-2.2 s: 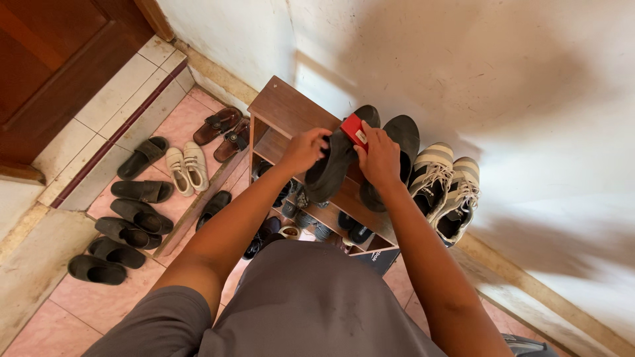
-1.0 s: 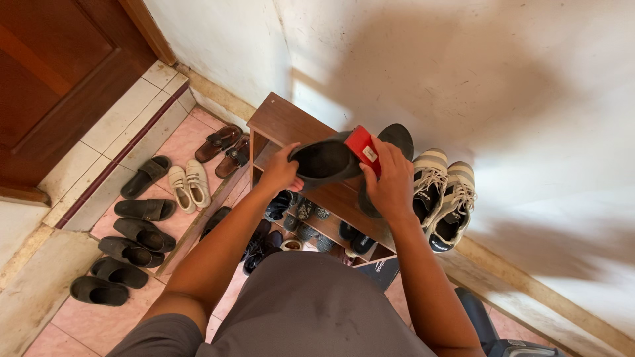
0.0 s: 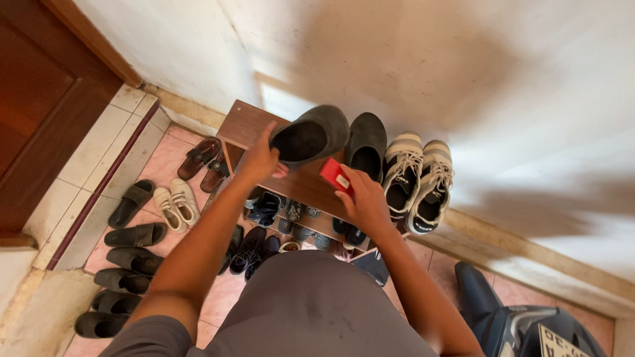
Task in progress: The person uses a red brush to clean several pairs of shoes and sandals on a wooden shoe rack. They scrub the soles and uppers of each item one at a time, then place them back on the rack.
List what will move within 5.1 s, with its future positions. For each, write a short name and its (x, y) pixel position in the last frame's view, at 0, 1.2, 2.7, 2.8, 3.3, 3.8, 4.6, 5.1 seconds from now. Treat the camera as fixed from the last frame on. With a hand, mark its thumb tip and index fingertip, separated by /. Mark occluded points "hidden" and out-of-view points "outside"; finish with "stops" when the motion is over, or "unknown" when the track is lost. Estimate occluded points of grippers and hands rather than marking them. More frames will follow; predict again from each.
red shoe brush: (337, 177) (413, 227) (353, 195) (351, 199) (261, 245) (183, 306) (205, 280) (212, 312)
black rubber clog: (310, 137) (326, 151) (341, 148) (339, 149) (317, 167) stops
dark lace-up sneaker with white sole: (265, 254) (265, 254) (265, 254) (265, 254) (265, 254) (265, 254) (277, 239) (277, 296)
left hand: (276, 152)/(271, 126) (384, 227)/(391, 220) (331, 195)/(332, 172) (330, 200)/(327, 177) (261, 254)/(258, 246) (170, 313)/(183, 296) (201, 283)/(202, 275) (208, 313)/(210, 310)
right hand: (337, 194)/(344, 164) (410, 237)/(419, 223) (353, 207)/(356, 189) (350, 207)/(348, 189) (286, 243)/(276, 228) (262, 286)/(257, 281) (237, 264)/(241, 261) (252, 304)/(260, 293)

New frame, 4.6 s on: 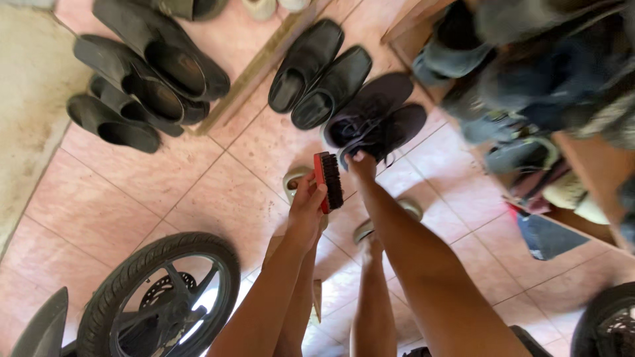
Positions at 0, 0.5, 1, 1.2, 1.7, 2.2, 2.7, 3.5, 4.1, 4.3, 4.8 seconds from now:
red shoe brush: (328, 181) (305, 210) (320, 232) (478, 229) hidden outside outside hidden outside outside outside
dark lace-up sneaker with white sole: (387, 135) (352, 188) (402, 199) outside hidden hidden outside outside outside outside outside
left hand: (323, 184)/(323, 169) (302, 211)/(301, 203) (319, 241)/(314, 211) (458, 274)/(476, 215) unknown
right hand: (344, 153)/(348, 151) (337, 205)/(350, 197) (378, 278)/(395, 264) (546, 292)/(581, 277) outside outside outside outside outside outside outside

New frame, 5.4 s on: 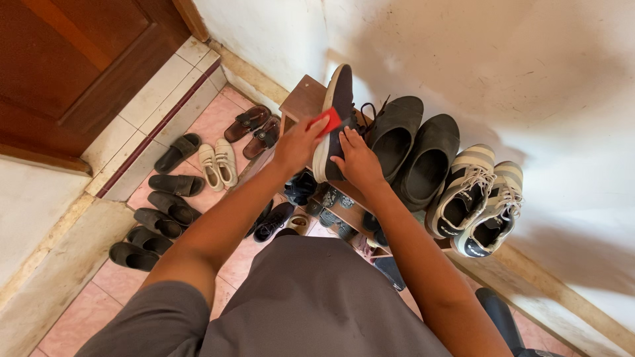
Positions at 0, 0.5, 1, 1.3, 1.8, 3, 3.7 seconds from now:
red shoe brush: (323, 123) (334, 77) (314, 167) (327, 103) (327, 145) (317, 148) (289, 147)
dark lace-up sneaker with white sole: (337, 123) (337, 124) (337, 123) (335, 128) (337, 127) (334, 128) (311, 131)
left hand: (320, 139)/(327, 117) (321, 88)/(338, 73) (302, 178)/(319, 166) (309, 113)/(331, 97) (321, 160)/(329, 141) (317, 163)/(317, 141) (289, 163)/(283, 142)
right hand: (334, 159)/(342, 132) (332, 160)/(344, 136) (334, 161)/(343, 136) (332, 162)/(342, 138) (332, 164)/(341, 140) (331, 166)/(348, 137) (325, 159)/(330, 142)

